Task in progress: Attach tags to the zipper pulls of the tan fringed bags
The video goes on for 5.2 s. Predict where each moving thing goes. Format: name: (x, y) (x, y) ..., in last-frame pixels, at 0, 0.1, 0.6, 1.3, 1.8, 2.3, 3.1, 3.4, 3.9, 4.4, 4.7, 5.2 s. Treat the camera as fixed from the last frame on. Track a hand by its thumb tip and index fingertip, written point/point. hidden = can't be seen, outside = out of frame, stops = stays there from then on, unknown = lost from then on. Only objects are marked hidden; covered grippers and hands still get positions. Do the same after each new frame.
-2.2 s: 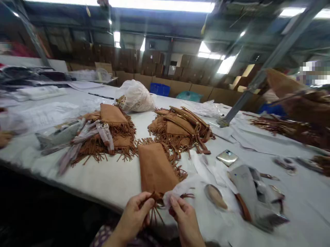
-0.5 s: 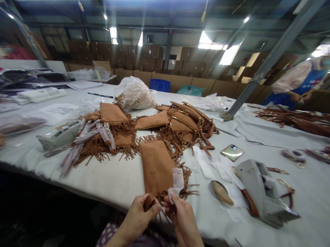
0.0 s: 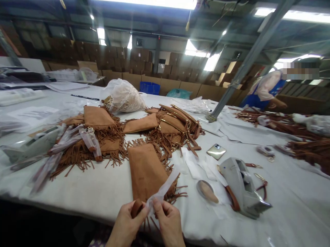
long translucent plastic sleeve: (162, 189) (160, 192) (161, 203) (161, 198) (162, 190) (166, 194) (161, 188) (165, 197) (161, 205) (169, 198) (168, 198) (165, 194)
left hand: (151, 204)/(146, 213) (148, 202)/(144, 210) (148, 203)/(143, 211) (157, 202)/(150, 215) (156, 202)/(147, 210) (159, 202)/(150, 212) (155, 188)/(152, 200) (160, 197)/(156, 207) (157, 200)/(154, 209) (152, 195)/(153, 205) (152, 195)/(151, 206) (158, 202)/(156, 205)
right hand: (155, 199)/(152, 210) (164, 200)/(163, 193) (180, 193)/(172, 191) (156, 203)/(157, 218) (155, 196)/(155, 209) (158, 203)/(162, 221) (203, 186)/(204, 194) (166, 197)/(167, 211) (162, 197)/(161, 212) (164, 195)/(164, 204) (164, 192)/(163, 199) (162, 193)/(160, 204)

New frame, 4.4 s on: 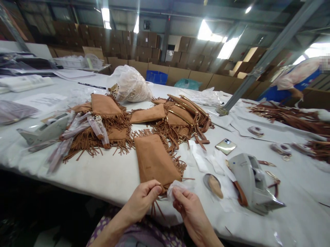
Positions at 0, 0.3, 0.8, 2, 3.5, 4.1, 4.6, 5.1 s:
long translucent plastic sleeve: (177, 189) (177, 189) (173, 185) (182, 186) (192, 211) outside (107, 245) (125, 227)
left hand: (161, 185)/(161, 195) (161, 185)/(159, 195) (166, 192)/(163, 194) (160, 184)/(159, 192) (158, 197)/(161, 206) (115, 225)/(106, 243) unknown
right hand: (173, 186)/(172, 194) (173, 184)/(172, 189) (170, 184)/(168, 194) (178, 181)/(174, 184) (162, 193)/(162, 185) (124, 226)/(119, 216) (144, 193)/(143, 202) (145, 195)/(146, 201)

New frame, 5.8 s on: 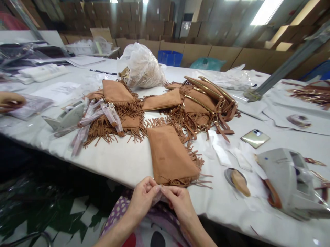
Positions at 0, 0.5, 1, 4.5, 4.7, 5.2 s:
long translucent plastic sleeve: (155, 199) (143, 215) (141, 220) (158, 203) (154, 205) (153, 203)
left hand: (161, 184)/(155, 190) (158, 190)/(158, 196) (154, 197)/(156, 207) (159, 202)/(156, 210) (157, 201)/(155, 209) (153, 205)/(155, 212)
right hand: (162, 184)/(160, 193) (159, 186)/(159, 196) (159, 188)/(158, 200) (279, 234)/(271, 234) (195, 218)/(192, 224) (155, 199)/(158, 207)

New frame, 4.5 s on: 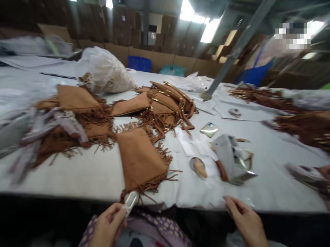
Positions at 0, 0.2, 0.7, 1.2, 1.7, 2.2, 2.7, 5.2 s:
long translucent plastic sleeve: (127, 209) (123, 212) (121, 211) (108, 227) (109, 225) (121, 228) (118, 227) hidden
left hand: (127, 207)/(126, 217) (124, 207)/(124, 216) (120, 213)/(123, 219) (117, 200)/(117, 208) (124, 207)/(122, 211) (119, 198)/(121, 201) (125, 196)/(127, 196) unknown
right hand: (221, 198)/(218, 200) (159, 209)/(158, 217) (123, 206)/(128, 213) (116, 207)/(119, 213) (122, 207)/(120, 210) (126, 197)/(118, 189) (121, 202)/(119, 188) (210, 148)/(211, 152)

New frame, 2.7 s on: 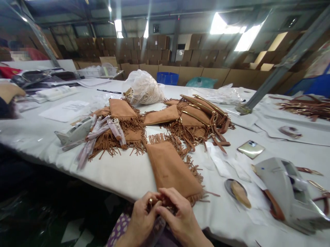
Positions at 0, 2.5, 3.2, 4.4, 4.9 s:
long translucent plastic sleeve: (156, 230) hidden hidden hidden (162, 235)
small translucent wrapping sheet: hidden (250, 173) (241, 178) (194, 184) (192, 193)
right hand: (160, 206)/(157, 192) (257, 173)/(259, 178) (232, 170)/(232, 174) (188, 185)/(187, 188) (180, 198)/(181, 204)

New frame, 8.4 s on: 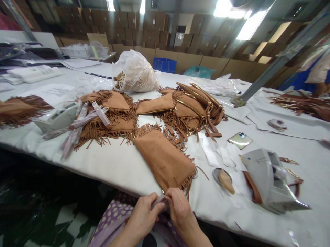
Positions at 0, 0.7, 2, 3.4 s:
long translucent plastic sleeve: (157, 205) (148, 206) (146, 215) (140, 215)
small translucent wrapping sheet: (163, 202) (158, 202) (157, 198) (158, 199)
left hand: (162, 201)/(159, 210) (156, 195)/(154, 201) (155, 189)/(155, 194) (156, 192)/(150, 200)
right hand: (169, 195)/(165, 199) (168, 197)/(164, 193) (161, 190)/(157, 185) (161, 190)/(157, 194)

